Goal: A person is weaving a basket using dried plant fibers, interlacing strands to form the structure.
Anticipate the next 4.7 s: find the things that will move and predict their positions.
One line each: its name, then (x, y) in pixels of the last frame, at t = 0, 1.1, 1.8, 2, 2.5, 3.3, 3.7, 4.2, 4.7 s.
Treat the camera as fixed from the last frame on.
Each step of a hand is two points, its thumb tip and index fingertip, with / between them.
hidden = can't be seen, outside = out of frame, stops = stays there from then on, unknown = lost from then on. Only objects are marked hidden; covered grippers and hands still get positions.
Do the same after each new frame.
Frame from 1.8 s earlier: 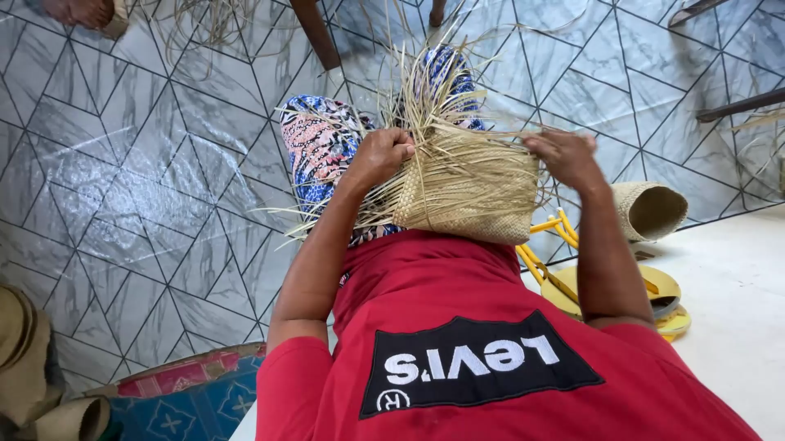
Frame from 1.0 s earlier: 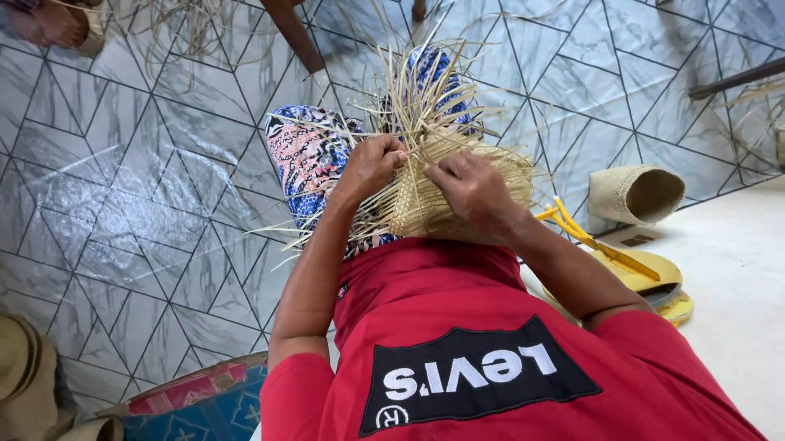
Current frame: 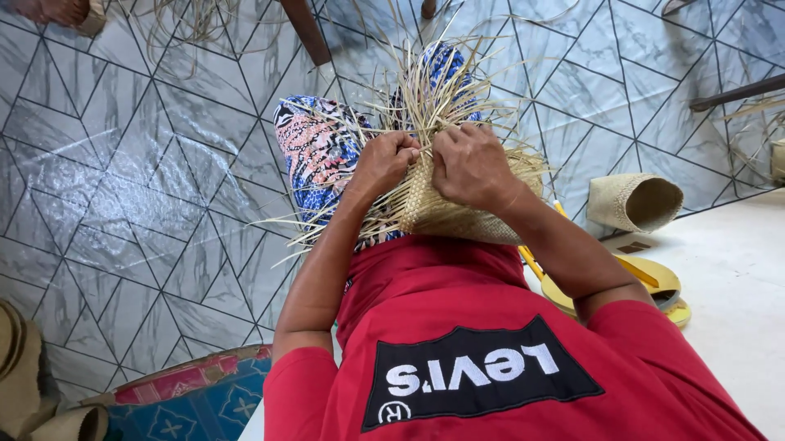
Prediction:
left hand: (418, 152)/(421, 150) (413, 137)/(416, 140) (415, 157)/(420, 155) (413, 159)/(423, 154) (416, 160)/(428, 152) (416, 161)/(429, 152) (418, 160)/(435, 152) (417, 165)/(422, 161) (411, 175)/(414, 174)
right hand: (434, 155)/(443, 161) (452, 144)/(454, 139) (468, 187)/(476, 175) (472, 153)/(466, 150) (434, 143)/(435, 148) (443, 148)/(451, 149) (447, 164)/(455, 169) (450, 161)/(446, 166) (460, 154)/(457, 148)

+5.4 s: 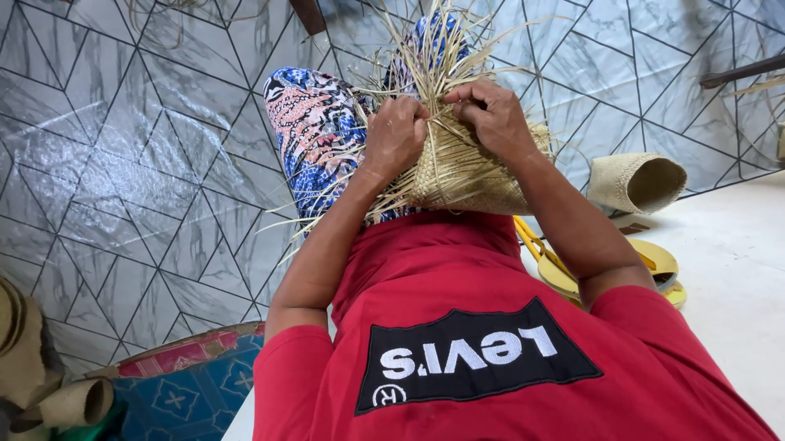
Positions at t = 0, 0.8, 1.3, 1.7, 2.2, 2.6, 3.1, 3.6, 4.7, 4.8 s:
left hand: (417, 120)/(421, 123) (418, 125)/(424, 121) (415, 129)/(422, 121) (418, 125)/(425, 121) (418, 127)/(422, 124) (415, 130)/(422, 125) (422, 131)/(416, 125) (419, 131)/(420, 129) (417, 132)/(413, 140) (422, 129)/(414, 135)
right hand: (461, 107)/(445, 102) (436, 119)/(434, 121) (435, 117)/(435, 116) (426, 170)/(428, 167) (417, 121)/(416, 122) (423, 121)/(432, 124) (425, 115)/(435, 119) (447, 107)/(454, 111) (437, 120)/(448, 121) (437, 119)/(448, 118)

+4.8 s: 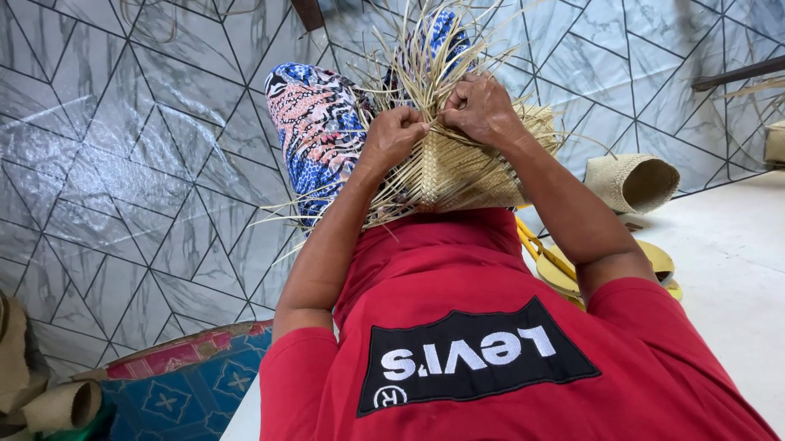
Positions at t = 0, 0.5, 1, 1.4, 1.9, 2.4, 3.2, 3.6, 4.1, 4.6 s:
partly woven straw basket: (475, 157) (475, 155) (478, 155) (478, 155) (482, 152) (487, 155) (491, 155) (495, 153) (493, 155) (489, 155)
left hand: (427, 127)/(419, 133) (421, 129)/(419, 136) (421, 127)/(419, 135) (426, 131)/(425, 135) (425, 127)/(420, 136) (442, 116)/(444, 119) (438, 121)/(431, 134) (443, 117)/(443, 118) (434, 119)/(433, 123) (435, 116)/(438, 118)
right hand: (441, 117)/(452, 116) (440, 113)/(450, 117) (442, 116)/(448, 115) (447, 114)/(454, 111) (573, 82)/(566, 55) (447, 107)/(450, 102) (444, 85)/(453, 91) (454, 154)/(460, 155) (495, 150)/(480, 151) (450, 121)/(462, 131)

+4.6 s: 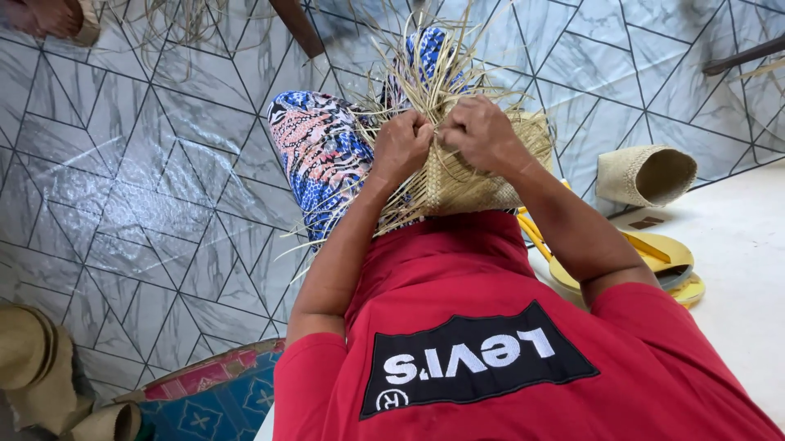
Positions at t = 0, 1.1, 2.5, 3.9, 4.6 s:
partly woven straw basket: (480, 160) (482, 159) (483, 159) (486, 172) (459, 155)
left hand: (423, 127)/(428, 129) (425, 130)/(429, 135) (433, 134)/(433, 134) (429, 151)/(423, 157) (416, 119)/(412, 121)
right hand: (438, 131)/(452, 139) (436, 108)/(429, 110) (446, 150)/(446, 152) (439, 36)/(441, 47) (446, 114)/(437, 97)

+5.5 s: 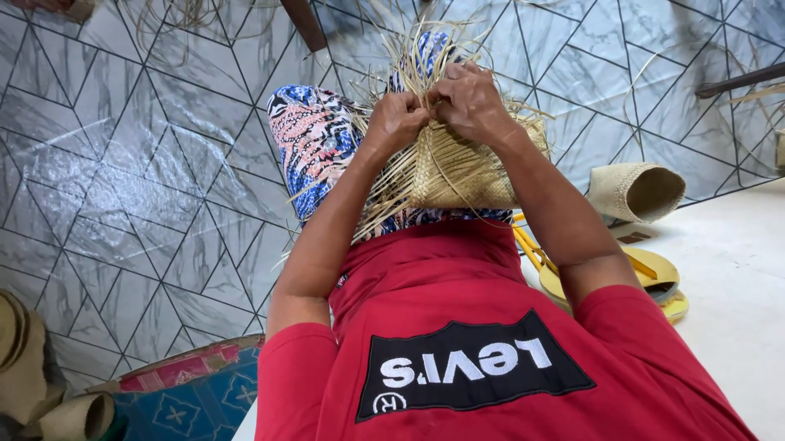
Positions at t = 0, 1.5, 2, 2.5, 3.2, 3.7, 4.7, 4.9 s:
partly woven straw basket: (470, 157) (474, 153) (476, 155) (485, 152) (479, 152) (477, 151) (472, 149) (471, 149)
left hand: (424, 113)/(420, 121) (432, 111)/(426, 122) (435, 108)/(433, 115) (444, 93)/(433, 105) (415, 110)/(405, 108) (425, 125)/(431, 124) (426, 118)/(420, 130) (424, 120)/(420, 130)
right hand: (434, 106)/(432, 101) (446, 118)/(456, 127) (472, 59)/(524, 1) (449, 139)/(452, 127) (451, 125)/(456, 124) (458, 108)/(458, 92) (448, 104)/(464, 108) (441, 106)/(465, 106)

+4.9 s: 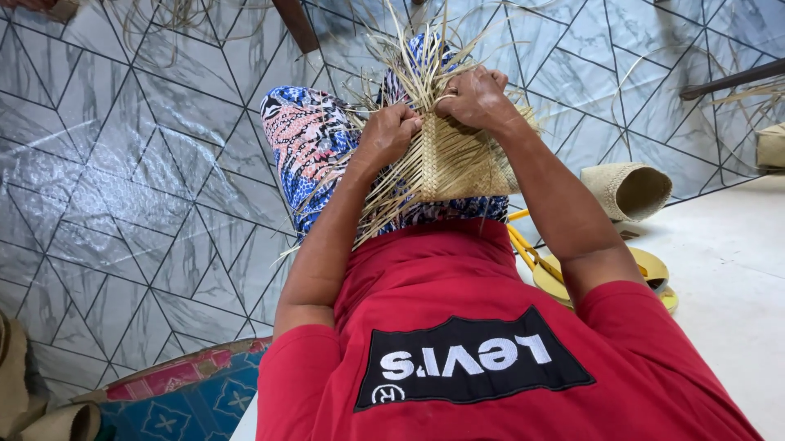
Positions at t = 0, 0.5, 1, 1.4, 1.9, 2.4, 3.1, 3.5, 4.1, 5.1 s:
partly woven straw basket: (465, 148) (466, 149) (470, 151) (472, 153) (471, 143) (456, 116) (449, 128) (440, 132) (479, 97) (557, 111)
left hand: (418, 120)/(414, 130) (421, 121)/(413, 135) (434, 122)/(422, 129) (426, 146)/(415, 154) (352, 130)/(333, 110) (437, 150)/(403, 104) (408, 151)/(397, 100) (410, 149)/(394, 111) (436, 107)/(411, 69) outside
right hand: (434, 106)/(458, 105) (435, 111)/(464, 117) (449, 120)/(458, 121) (444, 121)/(457, 126) (490, 123)/(502, 128) (480, 125)/(488, 131) (485, 120)/(507, 90) (468, 110)/(466, 101) (510, 78)/(509, 67) (610, 99)/(617, 85)

